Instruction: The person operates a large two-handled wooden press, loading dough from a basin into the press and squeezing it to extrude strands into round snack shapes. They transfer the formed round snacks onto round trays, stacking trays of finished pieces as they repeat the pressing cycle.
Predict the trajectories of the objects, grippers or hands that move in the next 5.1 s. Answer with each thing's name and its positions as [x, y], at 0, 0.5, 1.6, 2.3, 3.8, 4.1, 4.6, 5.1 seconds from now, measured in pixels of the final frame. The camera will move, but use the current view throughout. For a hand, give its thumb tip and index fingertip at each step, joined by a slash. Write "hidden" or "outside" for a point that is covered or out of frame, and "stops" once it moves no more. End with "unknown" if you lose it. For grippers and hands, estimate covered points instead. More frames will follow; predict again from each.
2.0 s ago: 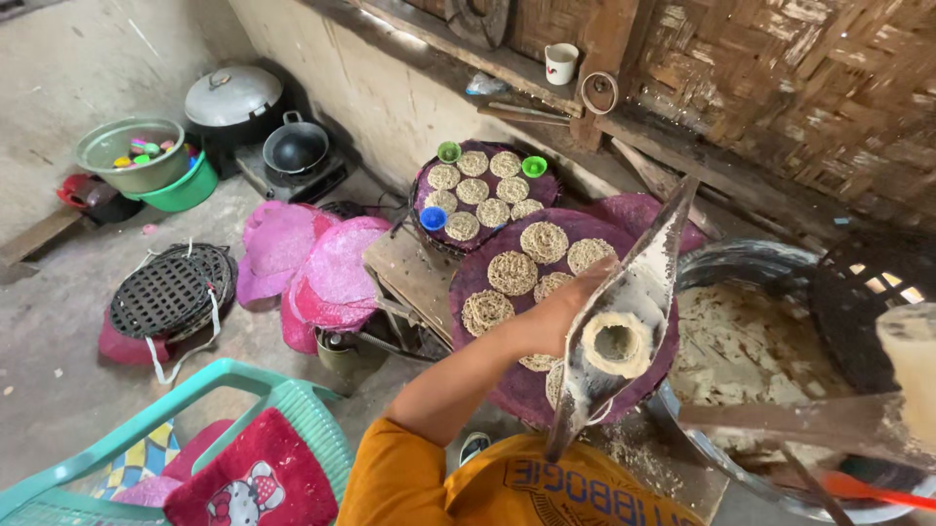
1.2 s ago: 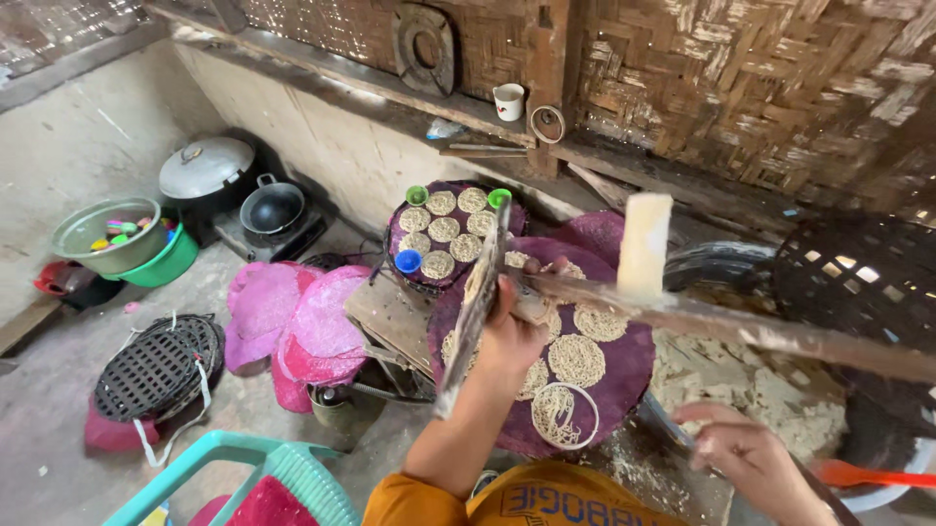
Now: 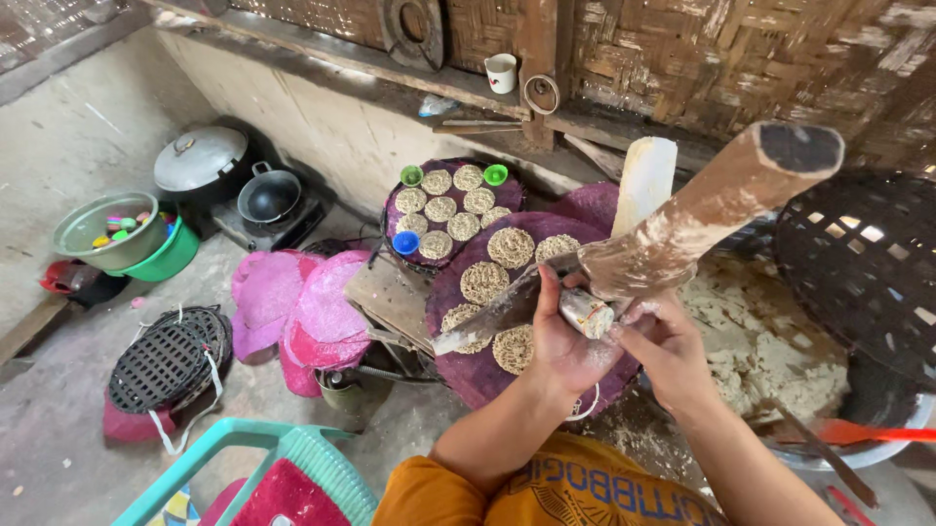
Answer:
wooden press half with metal dough cylinder: [519, 300] [525, 302] [529, 303] [546, 314] [522, 252] [521, 266] [490, 312] [574, 329]
wooden press half with plunger: [658, 241] [669, 275] [670, 278] [708, 351] [688, 330] [678, 367] [627, 367] [641, 361]
wooden dough spatula: [819, 446] [819, 446] [819, 446] [819, 446] [802, 378] [789, 354] [785, 356] [804, 388]
left hand: [539, 268]/[575, 283] [542, 275]/[573, 294] [547, 277]/[577, 298] [564, 293]/[593, 312] [544, 265]/[556, 259] [547, 295]/[559, 269] [526, 333]/[526, 294] [605, 354]/[619, 319]
right hand: [617, 333]/[631, 321] [611, 333]/[621, 299] [620, 333]/[621, 296] [635, 373]/[640, 326] [803, 413]/[806, 384] [779, 380]/[776, 371] [733, 390]/[735, 379] [783, 415]/[780, 418]

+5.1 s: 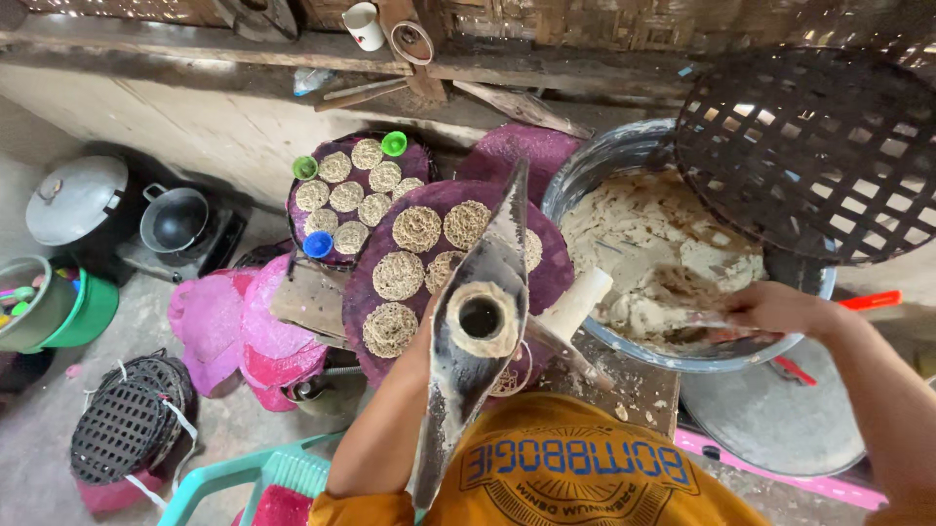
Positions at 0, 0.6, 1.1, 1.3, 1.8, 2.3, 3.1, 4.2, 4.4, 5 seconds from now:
wooden press half with metal dough cylinder: [480, 319] [620, 272] [595, 242] [618, 254] [614, 265] [580, 223] [625, 253] [595, 231] [595, 234] [622, 252]
wooden press half with plunger: [553, 333] [583, 339] [602, 342] [603, 349] [607, 368] [615, 313] [625, 338] [620, 310] stops
wooden dough spatula: [709, 321] [771, 264] [724, 255] [739, 228] [718, 262] [717, 256] [729, 284] [741, 220] [734, 241] [705, 284]
left hand: [516, 336]/[523, 294] [611, 279]/[618, 242] [589, 243]/[583, 213] [597, 254]/[592, 222] [607, 248]/[603, 228] [575, 182]/[604, 177] [615, 250]/[617, 225] [591, 237]/[578, 198] [596, 234]/[590, 206] [613, 256]/[609, 231]
right hand: [713, 323]/[712, 326] [847, 272]/[797, 247] [838, 281]/[798, 233] [849, 241]/[851, 199] [826, 272]/[796, 239] [793, 276]/[808, 236] [753, 295]/[717, 248] [840, 239]/[846, 197] [844, 251]/[834, 221] [745, 294]/[696, 263]

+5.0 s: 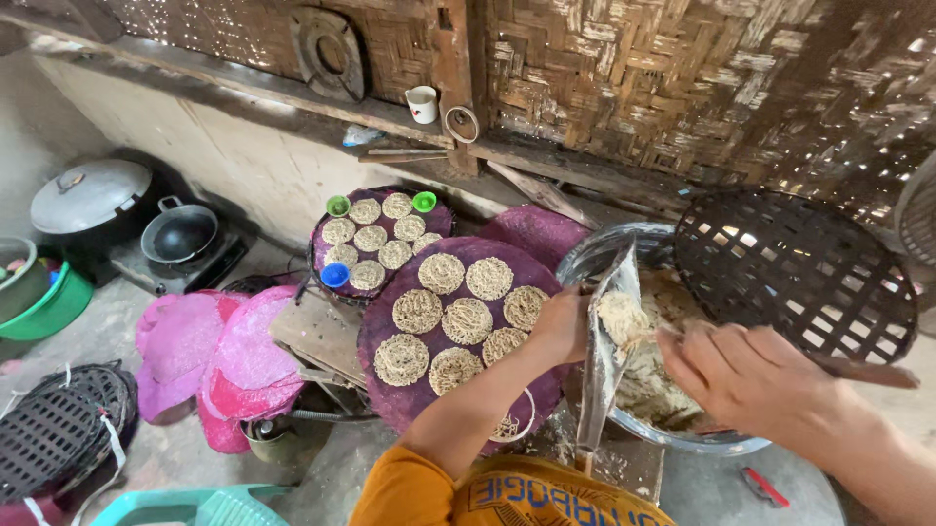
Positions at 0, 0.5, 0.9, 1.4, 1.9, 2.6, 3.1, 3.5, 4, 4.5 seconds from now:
wooden press half with metal dough cylinder: [611, 329] [587, 289] [590, 291] [579, 283] [465, 284] [495, 362] [510, 358] [541, 463] [523, 384] [529, 397]
wooden press half with plunger: [606, 386] [608, 385] [607, 392] [601, 398] [585, 399] [529, 348] [562, 341] [618, 365] [566, 361] [560, 377]
wooden dough spatula: [687, 339] [667, 336] [654, 340] [642, 364] [689, 436] stops
left hand: [603, 331]/[602, 308] [598, 300]/[583, 274] [593, 296]/[581, 274] [584, 290]/[581, 277] [507, 319]/[510, 273] [509, 384]/[510, 343] [523, 383]/[520, 333] [445, 395]/[461, 237] [425, 267]/[458, 254] [433, 276]/[455, 280]
right hand: [718, 364]/[679, 330] [696, 370]/[706, 356] [681, 375]/[696, 364] [687, 392]/[691, 377] [664, 382]/[588, 387] [551, 430]/[554, 361] [608, 448]/[573, 384] [667, 442]/[604, 439] [623, 404]/[595, 413] [613, 426]/[616, 464]

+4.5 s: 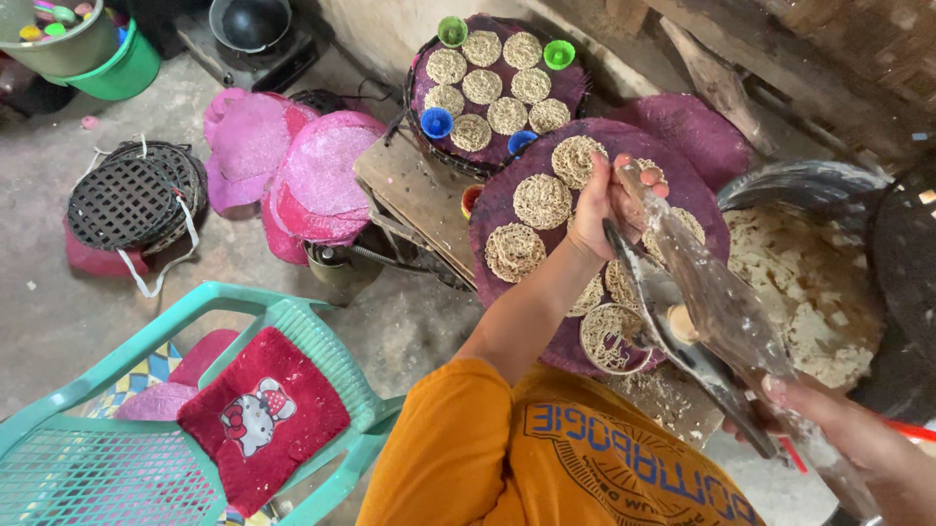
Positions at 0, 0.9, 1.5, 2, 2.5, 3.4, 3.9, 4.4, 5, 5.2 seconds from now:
wooden press half with metal dough cylinder: [673, 321] [679, 339] outside outside hidden hidden hidden hidden hidden hidden
wooden press half with plunger: [724, 314] [733, 335] hidden hidden hidden hidden hidden hidden hidden hidden
white ring mold: [616, 339] [616, 339] [615, 335] [641, 349] [662, 404] [639, 360] hidden hidden hidden hidden
small brown plastic cup: [472, 200] [472, 200] [472, 200] [472, 200] [472, 200] [472, 200] [472, 200] [457, 186] [503, 210] [509, 213]
left hand: [595, 148]/[626, 161] [570, 173]/[641, 174] [615, 382]/[635, 296] [636, 405]/[637, 302] [670, 433]/[663, 359] [478, 294]/[465, 278] [460, 196]/[432, 151] [472, 198]/[458, 155] [487, 243]/[511, 167] [483, 247]/[500, 173]
right hand: [771, 384]/[743, 415] [784, 420]/[753, 395] [878, 454]/[912, 466] [882, 443]/outside unknown

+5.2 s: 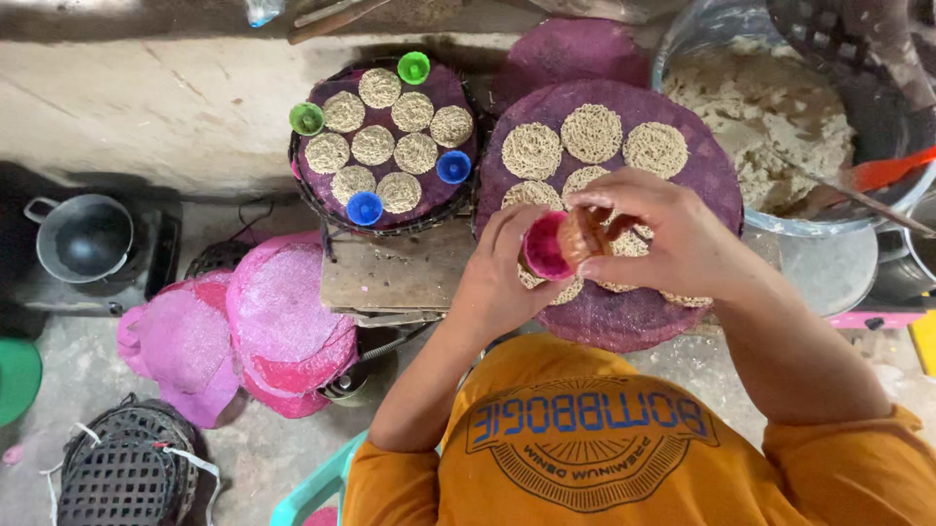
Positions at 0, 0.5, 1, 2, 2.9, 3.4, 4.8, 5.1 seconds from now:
small brown plastic cup: [585, 237] [646, 307] [655, 296] stops
small pink plastic cup: [548, 245] [505, 234] [631, 230] [723, 155] stops
small bright green plastic cup: hidden hidden [594, 242] [540, 122] [567, 88] stops
small yellow plastic cup: hidden hidden hidden hidden [497, 216] [513, 234] stops
left hand: [565, 279]/[537, 208] [527, 269]/[481, 199] [614, 271]/[600, 192] [558, 160]/[506, 65] [522, 241]/[469, 179] [529, 271]/[492, 202] [508, 288]/[517, 279] [511, 289]/[517, 278]
right hand: [589, 274]/[576, 200] [633, 339]/[623, 280] [627, 257]/[640, 180] [537, 145]/[526, 85] [535, 97]/[559, 18] [685, 118]/[710, 52] [729, 240]/[748, 220] [728, 236]/[750, 211]

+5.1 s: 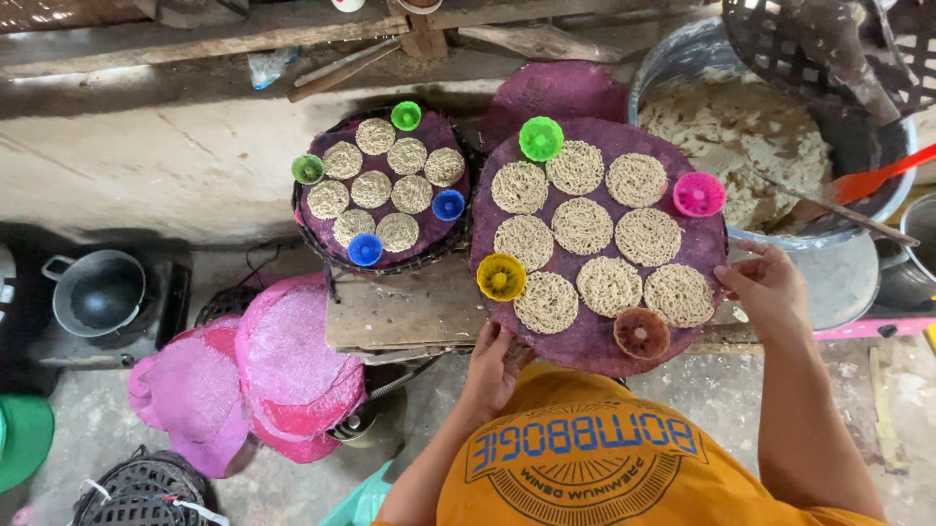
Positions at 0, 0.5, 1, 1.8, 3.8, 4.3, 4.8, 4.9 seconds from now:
wooden press half with metal dough cylinder: [888, 44] [888, 44] [888, 44] [888, 44] [888, 44] [888, 44] [888, 44] outside
wooden press half with plunger: [845, 51] [845, 51] [845, 51] [845, 51] [845, 51] [845, 51] outside outside
round purple tray of snacks: [597, 245] [597, 241] [599, 239] [609, 234] [392, 172] [385, 177] stops
left hand: [504, 328]/[510, 316] [518, 336]/[514, 316] [528, 332]/[522, 307] [535, 327]/[524, 294] [397, 234]/[371, 214] [400, 268]/[385, 260] [659, 78]/[644, 51] [748, 48]/[732, 31]
right hand: [714, 265]/[733, 239] [733, 245]/[732, 237] [695, 253]/[704, 213] [742, 226]/[725, 230] [760, 191]/[738, 188] [896, 180]/[869, 172] [891, 40]/outside [882, 37]/outside

